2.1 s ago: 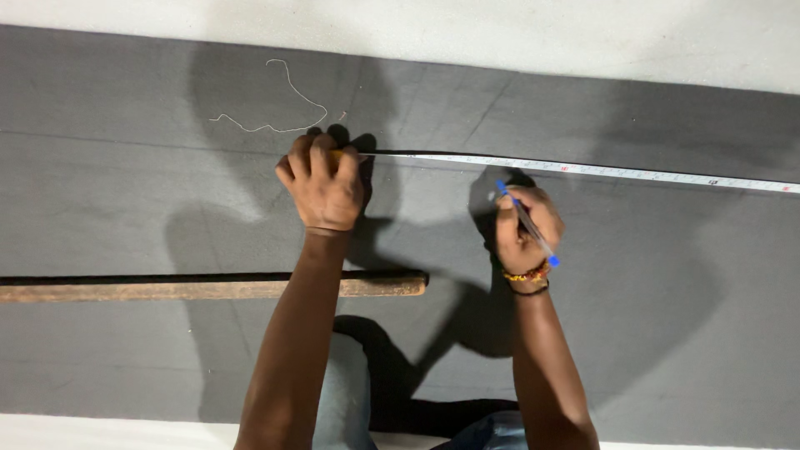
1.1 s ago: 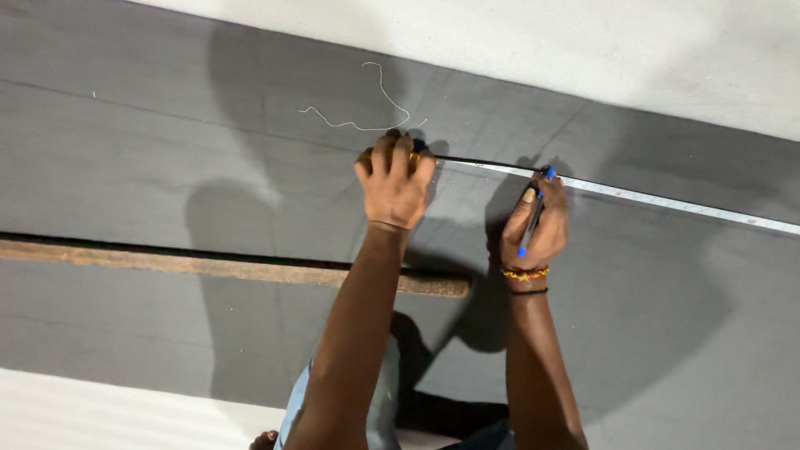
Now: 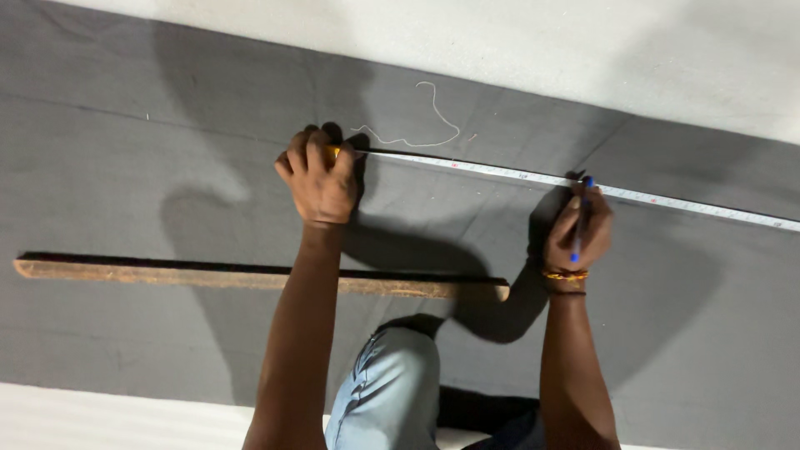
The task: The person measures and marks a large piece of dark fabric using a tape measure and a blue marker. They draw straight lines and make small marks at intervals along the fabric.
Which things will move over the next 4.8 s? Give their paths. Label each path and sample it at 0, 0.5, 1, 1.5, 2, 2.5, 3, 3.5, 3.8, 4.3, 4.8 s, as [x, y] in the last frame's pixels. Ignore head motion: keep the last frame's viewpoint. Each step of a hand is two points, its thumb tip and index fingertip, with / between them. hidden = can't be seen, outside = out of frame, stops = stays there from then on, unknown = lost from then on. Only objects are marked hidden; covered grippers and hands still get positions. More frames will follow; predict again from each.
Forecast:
yellow tape measure: [335, 154] [331, 152] [330, 153] [330, 153] [331, 153] [333, 156] [332, 155] [331, 153] [331, 152] [326, 151] [276, 138]
blue pen: [581, 221] [504, 206] [500, 206] [499, 211] [515, 213] [497, 218] [499, 217] [439, 217] [401, 200] [428, 194] [419, 194]
left hand: [350, 141]/[351, 141] [343, 138]/[347, 141] [342, 137]/[346, 141] [351, 135]/[346, 141] [341, 145]/[346, 142] [346, 141]/[347, 143] [349, 140]/[348, 142] [346, 142]/[345, 136] [346, 141]/[343, 133] [341, 133]/[336, 131] [305, 130]/[293, 113]
right hand: [579, 194]/[590, 185] [485, 188]/[486, 174] [482, 185]/[483, 176] [480, 189]/[479, 179] [496, 193]/[498, 185] [476, 188]/[478, 181] [483, 196]/[481, 188] [427, 201]/[428, 190] [390, 186]/[387, 173] [416, 172]/[417, 157] [409, 173]/[412, 152]

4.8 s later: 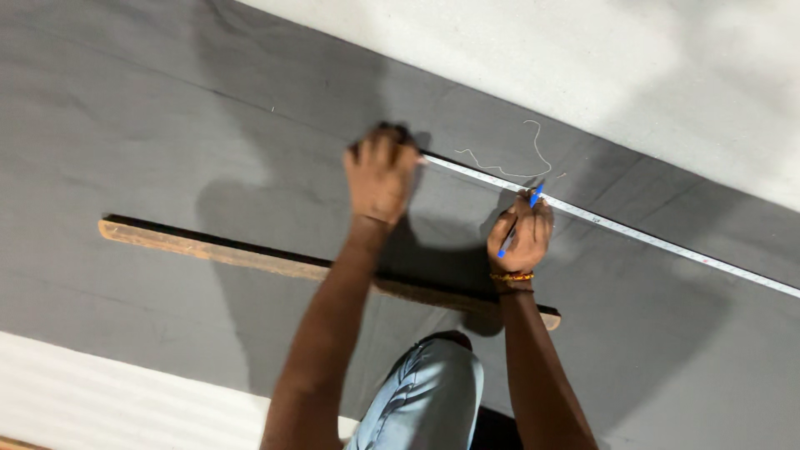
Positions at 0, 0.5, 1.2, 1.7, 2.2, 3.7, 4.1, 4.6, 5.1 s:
yellow tape measure: [399, 150] [359, 140] [357, 140] [355, 139] [355, 139] [191, 79] [206, 85] stops
blue pen: [520, 220] [529, 223] [471, 202] [466, 200] [459, 201] [444, 199] [447, 198] [355, 170] [316, 146]
left hand: [425, 147]/[420, 131] [377, 134]/[374, 130] [372, 131]/[369, 130] [370, 130]/[367, 130] [371, 131]/[366, 132] [220, 72]/[210, 64] [221, 80]/[224, 78] stops
right hand: [513, 200]/[521, 182] [521, 203]/[526, 186] [455, 177]/[456, 166] [452, 171]/[452, 158] [441, 169]/[440, 155] [442, 174]/[438, 148] [439, 166]/[443, 142] [337, 145]/[333, 132] [306, 107]/[290, 90]

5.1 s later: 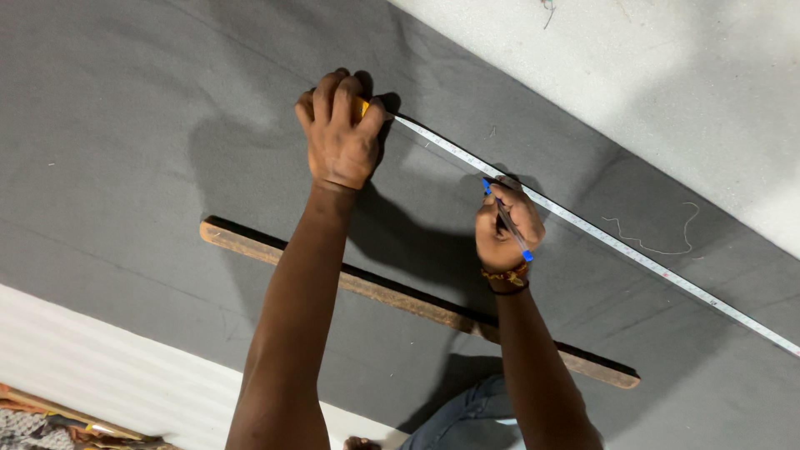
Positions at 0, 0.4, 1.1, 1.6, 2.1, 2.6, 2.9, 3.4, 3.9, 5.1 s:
yellow tape measure: [362, 108] [364, 108] [365, 109] [368, 112] [370, 116] [375, 115] [378, 103] [397, 82] [344, 76] outside
blue pen: [508, 220] [508, 219] [525, 225] [458, 276] [522, 229] [531, 223] [536, 215] [560, 212] [541, 224] [518, 234]
left hand: [383, 98]/[384, 99] [382, 100]/[384, 100] [387, 104]/[386, 102] [390, 109]/[388, 102] [393, 109]/[389, 104] [401, 103]/[390, 98] [404, 96]/[397, 83] [421, 66]/[426, 56] [370, 89]/[363, 65] outside
right hand: [498, 171]/[495, 156] [496, 169]/[493, 158] [520, 177]/[530, 145] [431, 256]/[430, 229] [515, 188]/[527, 168] [540, 169]/[555, 153] [534, 172]/[536, 164] [555, 172]/[565, 162] [539, 188]/[550, 180] [519, 206]/[525, 196]

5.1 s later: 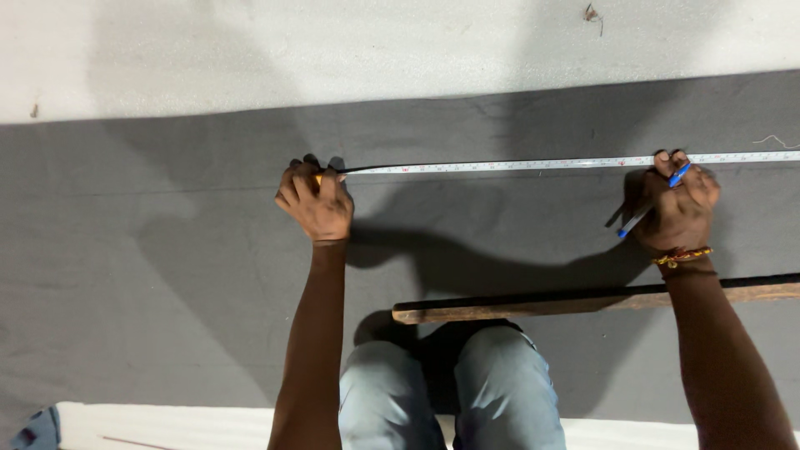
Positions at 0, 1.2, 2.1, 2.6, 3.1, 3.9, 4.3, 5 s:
yellow tape measure: [318, 180] [319, 182] [318, 180] [319, 181] [296, 182] [228, 191] stops
blue pen: [654, 200] [502, 213] [502, 215] [518, 214] [504, 211] [515, 209] [403, 219] [381, 214]
left hand: [338, 159]/[335, 163] [336, 162]/[334, 167] [339, 161]/[332, 168] [338, 160]/[334, 165] [324, 173]/[308, 165] [245, 177]/[239, 181] stops
right hand: [640, 175]/[641, 164] [481, 190]/[485, 184] [478, 189]/[482, 187] [509, 187]/[510, 172] [495, 186]/[494, 162] [506, 182]/[505, 164] [383, 200]/[384, 192] [357, 196]/[357, 187]

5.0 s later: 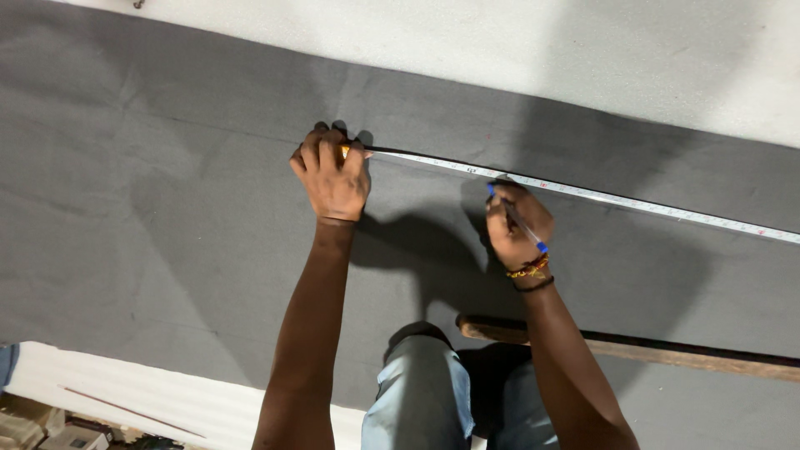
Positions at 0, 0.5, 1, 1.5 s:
blue pen: [516, 219] [516, 219] [511, 243] [481, 275]
left hand: [367, 137]/[360, 141] [368, 136]/[359, 140] [371, 136]/[362, 133] [363, 142]/[367, 118]
right hand: [494, 193]/[495, 184] [492, 191]/[493, 184] [504, 229]/[503, 206] [453, 242]/[440, 206]

